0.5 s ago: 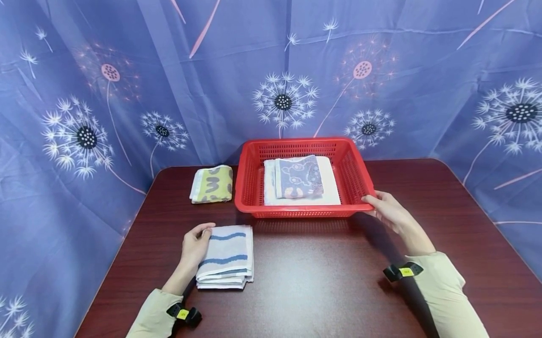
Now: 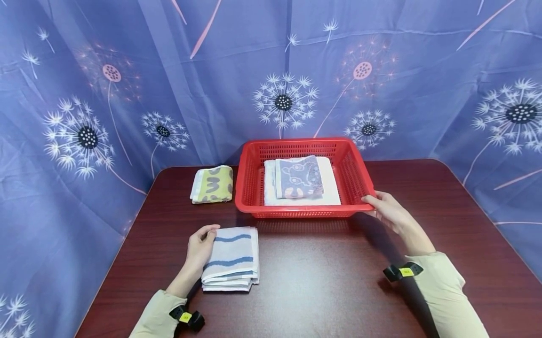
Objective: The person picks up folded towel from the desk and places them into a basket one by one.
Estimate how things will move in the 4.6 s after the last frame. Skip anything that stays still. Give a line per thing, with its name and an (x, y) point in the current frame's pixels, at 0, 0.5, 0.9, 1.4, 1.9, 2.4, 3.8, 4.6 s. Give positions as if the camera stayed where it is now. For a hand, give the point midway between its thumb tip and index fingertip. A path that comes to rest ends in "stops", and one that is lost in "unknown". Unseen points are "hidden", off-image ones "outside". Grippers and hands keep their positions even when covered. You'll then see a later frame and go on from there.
white towel with blue stripes: (232, 257) (238, 258) (239, 258) (244, 258) (247, 258) (251, 259) (263, 261) (268, 260)
left hand: (220, 229) (225, 230) (225, 230) (231, 230) (235, 229) (237, 229) (251, 231) (256, 230)

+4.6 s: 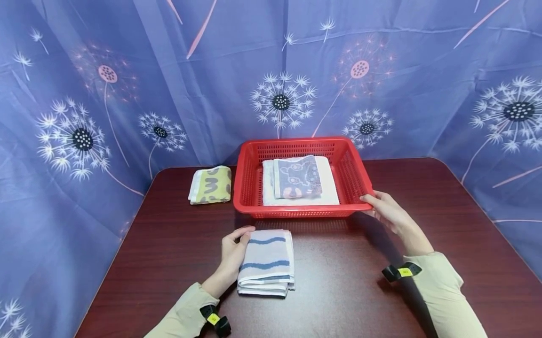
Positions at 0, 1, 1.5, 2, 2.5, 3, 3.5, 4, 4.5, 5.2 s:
white towel with blue stripes: (267, 261) (273, 262) (277, 263) (277, 263) (278, 263) (283, 263) (288, 264) (291, 263) stops
left hand: (254, 231) (260, 231) (263, 232) (263, 232) (265, 232) (269, 232) (274, 232) stops

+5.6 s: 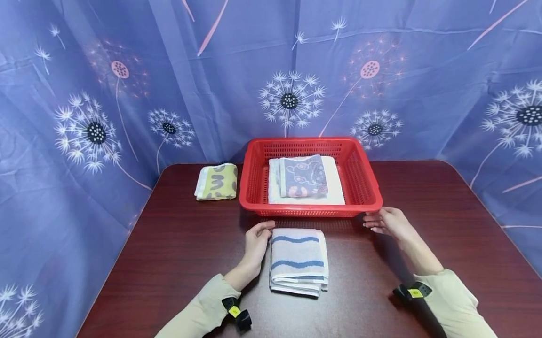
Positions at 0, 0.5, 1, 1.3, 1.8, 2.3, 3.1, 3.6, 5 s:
white towel with blue stripes: (299, 261) (299, 261) (299, 261) (298, 261) (300, 260) (300, 260) (300, 256) (301, 252) (303, 244)
left hand: (274, 229) (272, 234) (274, 238) (278, 241) (280, 242) (281, 239) (283, 235) (283, 231) (284, 221)
right hand: (373, 212) (354, 229) (338, 235) (332, 235) (323, 238) (324, 237) (325, 230) (326, 222) (327, 215)

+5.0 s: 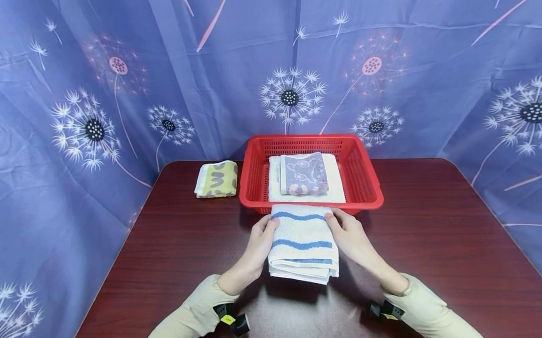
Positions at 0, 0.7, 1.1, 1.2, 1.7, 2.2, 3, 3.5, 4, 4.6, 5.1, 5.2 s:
white towel with blue stripes: (303, 242) (304, 234) (304, 229) (304, 228) (305, 222) (303, 213) (303, 201) (302, 192) (302, 185) (301, 180) stops
left hand: (284, 219) (284, 211) (285, 208) (285, 208) (284, 200) (284, 192) (283, 182) (282, 177) (281, 171) (281, 167) stops
right hand: (327, 213) (328, 203) (329, 199) (329, 199) (329, 194) (329, 188) (328, 180) (327, 176) (327, 172) (323, 172) stops

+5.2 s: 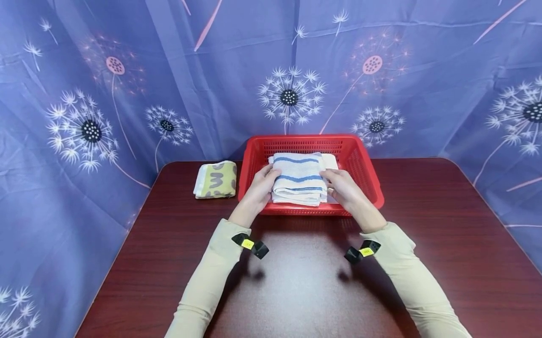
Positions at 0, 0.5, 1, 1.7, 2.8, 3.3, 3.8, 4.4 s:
white towel with blue stripes: (298, 178) (296, 177) (297, 174) (301, 169) stops
right hand: (321, 174) (318, 173) (321, 170) (320, 163) (324, 162) (327, 163) (328, 163) (333, 168)

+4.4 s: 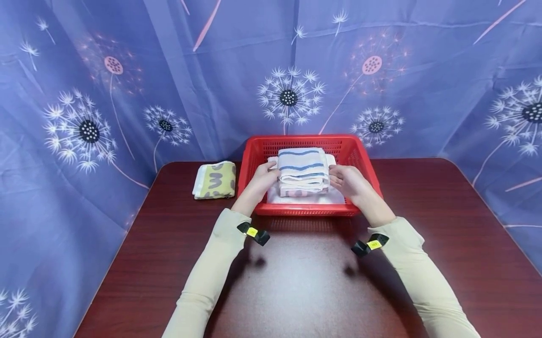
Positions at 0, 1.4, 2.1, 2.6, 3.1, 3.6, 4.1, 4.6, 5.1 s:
left hand: (280, 167) (269, 179) (241, 174) (221, 178) (209, 183) (201, 182) (196, 180) (197, 181) (206, 185)
right hand: (332, 169) (347, 179) (377, 175) (382, 182) (376, 188) (372, 193) stops

